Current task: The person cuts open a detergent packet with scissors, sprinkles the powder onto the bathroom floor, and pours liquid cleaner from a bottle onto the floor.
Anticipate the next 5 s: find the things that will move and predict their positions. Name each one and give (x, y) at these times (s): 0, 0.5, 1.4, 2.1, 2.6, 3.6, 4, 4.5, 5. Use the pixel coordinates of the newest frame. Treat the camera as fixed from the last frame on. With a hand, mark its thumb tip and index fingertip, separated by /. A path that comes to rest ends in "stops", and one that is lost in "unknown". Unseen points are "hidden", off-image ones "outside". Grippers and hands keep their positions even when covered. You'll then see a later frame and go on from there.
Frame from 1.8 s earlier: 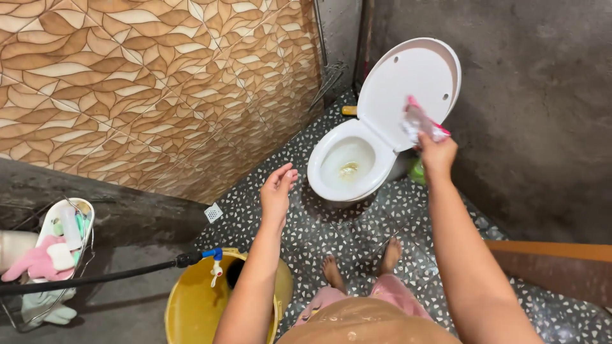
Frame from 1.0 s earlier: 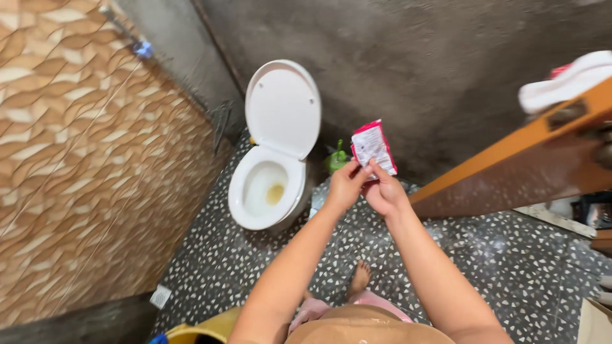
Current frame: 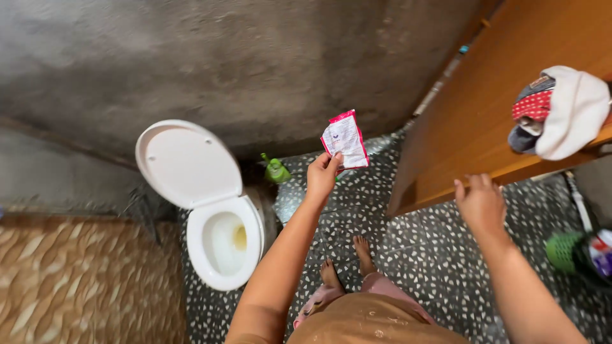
pink and white detergent packet: (346, 141) (418, 145) (493, 123) (484, 159) (480, 193) (367, 240) (237, 321) (127, 283) (41, 220)
brown wooden door: (502, 110) (559, 108) (559, 108) (559, 108) (559, 108) (427, 111) (363, 145) (363, 145) hidden
left hand: (339, 156)/(344, 158) (402, 160)/(404, 170) (398, 178)/(391, 171) (418, 185)/(405, 176) (449, 203)/(452, 204) (357, 239)/(355, 233) (252, 302)/(253, 296) outside outside
right hand: (457, 182)/(468, 178) (409, 179)/(405, 165) (481, 137)/(475, 134) (488, 170)/(488, 165) (465, 199)/(449, 198) (434, 174)/(440, 167) (282, 299)/(266, 288) (167, 264)/(167, 261) (73, 208)/(79, 204)

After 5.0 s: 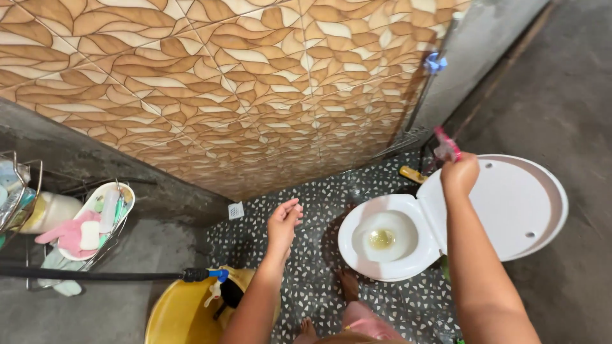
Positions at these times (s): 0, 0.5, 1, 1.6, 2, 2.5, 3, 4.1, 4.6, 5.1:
pink and white detergent packet: (447, 146) (405, 123) (330, 133) (140, 249) (97, 258) (113, 259) (113, 259) (113, 259) hidden hidden
left hand: (298, 208)/(298, 201) (278, 197)/(277, 191) (250, 214)/(253, 207) (132, 278)/(137, 276) (95, 279)/(102, 282) (59, 294)/(45, 300) outside outside outside outside
right hand: (447, 156)/(451, 159) (405, 127)/(415, 132) (331, 135)/(320, 141) (159, 242)/(158, 243) (140, 257)/(137, 254) (131, 249)/(126, 250) (125, 242)/(119, 245) outside outside outside

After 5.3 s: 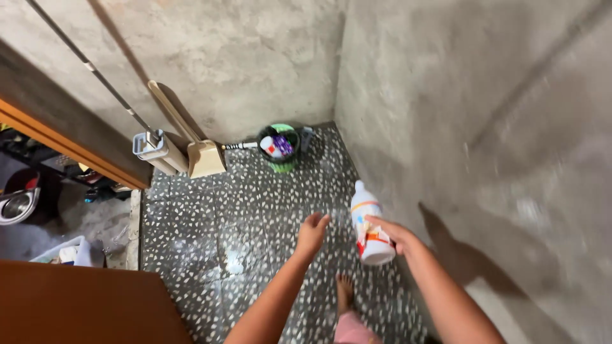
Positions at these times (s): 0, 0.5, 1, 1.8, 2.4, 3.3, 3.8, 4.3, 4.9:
white cleaner bottle with orange stripe: (370, 226) (363, 188) (357, 181) (321, 226) (276, 286) (294, 273) (356, 276) (310, 329) outside
left hand: (327, 216)/(319, 214) (307, 193)/(302, 194) (297, 194)/(294, 196) (288, 220)/(287, 222) (259, 272)/(250, 277) (267, 272)/(261, 273) (296, 272)/(289, 272) (298, 308)/(309, 314) (355, 318)/(362, 323)
right hand: (366, 217)/(360, 230) (359, 187)/(355, 197) (356, 181)/(351, 192) (324, 222)/(320, 233) (278, 279)/(285, 285) (299, 259)/(302, 268) (356, 260)/(351, 266) (308, 305)/(308, 313) (359, 329)/(352, 333)

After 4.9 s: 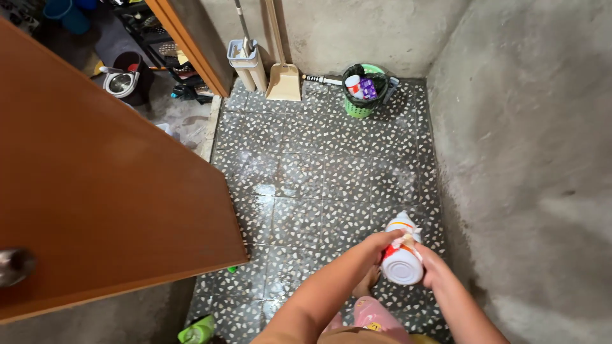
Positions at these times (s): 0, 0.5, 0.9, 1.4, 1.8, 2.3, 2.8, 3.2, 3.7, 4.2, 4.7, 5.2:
white cleaner bottle with orange stripe: (402, 250) (292, 273) (361, 261) (406, 259) (384, 209) (439, 151) (486, 118) (537, 129) (420, 187) (382, 173) (366, 141) (414, 101)
left hand: (405, 230)/(407, 240) (282, 251)/(298, 260) (365, 238)/(371, 246) (412, 237)/(414, 246) (388, 197)/(387, 199) (444, 149)/(445, 135) (497, 107)/(499, 100) (554, 118)/(553, 127) (453, 183)/(440, 184) (430, 179)/(419, 180) (442, 160)/(433, 163) (449, 132)/(441, 138)
right hand: (405, 241)/(396, 244) (293, 258)/(289, 267) (368, 251)/(359, 253) (415, 253)/(405, 252) (391, 207)/(378, 216) (432, 165)/(425, 160) (476, 130)/(468, 129) (533, 129)/(520, 137) (424, 198)/(427, 190) (383, 182)/(389, 174) (366, 151)/(373, 149) (416, 110)/(423, 108)

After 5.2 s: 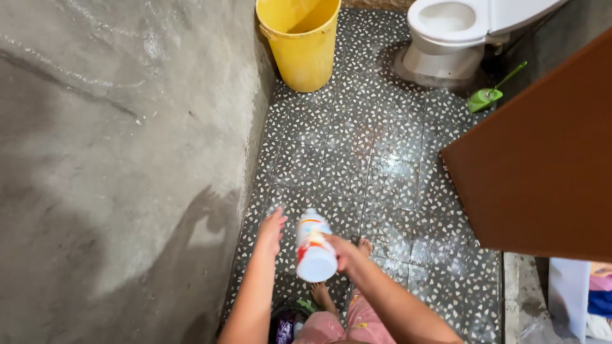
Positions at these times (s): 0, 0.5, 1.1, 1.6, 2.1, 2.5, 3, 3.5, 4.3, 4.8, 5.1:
white cleaner bottle with orange stripe: (315, 247) (408, 264) (392, 207) (382, 135) (398, 101) (416, 73) (406, 55) (368, 25) outside outside outside
left hand: (280, 209)/(281, 212) (336, 208)/(335, 212) (371, 183)/(368, 190) (349, 124)/(348, 129) (357, 73)/(356, 81) (376, 41)/(375, 51) (380, 35)/(377, 47) (343, 7)/(341, 20) outside outside outside
right hand: (316, 232)/(304, 237) (419, 253)/(405, 250) (395, 199)/(385, 206) (385, 127)/(375, 135) (400, 93)/(393, 102) (422, 63)/(410, 73) (412, 46)/(401, 52) (374, 16)/(365, 24) outside outside outside

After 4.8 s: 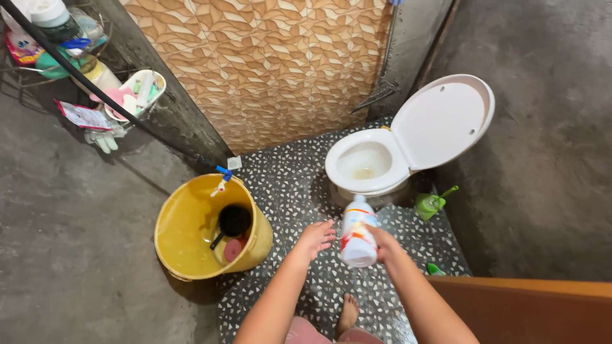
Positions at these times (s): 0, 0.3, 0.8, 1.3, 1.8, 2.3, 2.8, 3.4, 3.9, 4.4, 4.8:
white cleaner bottle with orange stripe: (359, 232) (350, 232) (318, 231) (317, 226) (268, 180) (310, 123) (320, 105) (292, 115) (281, 151) (300, 166) (309, 151)
left hand: (330, 222)/(331, 225) (313, 210)/(316, 215) (282, 201)/(285, 205) (277, 202)/(281, 205) (246, 170)/(259, 177) (251, 126)/(258, 133) (266, 105)/(272, 113) (251, 116)/(257, 123) (231, 157)/(235, 161) (226, 175)/(233, 178) (257, 181)/(263, 183)
right hand: (362, 222)/(352, 226) (352, 222)/(344, 228) (319, 223)/(314, 228) (320, 218)/(316, 223) (279, 172)/(268, 175) (318, 117)/(310, 116) (328, 97)/(317, 100) (294, 108)/(287, 109) (280, 142)/(272, 145) (294, 166)/(305, 164) (317, 150)/(318, 143)

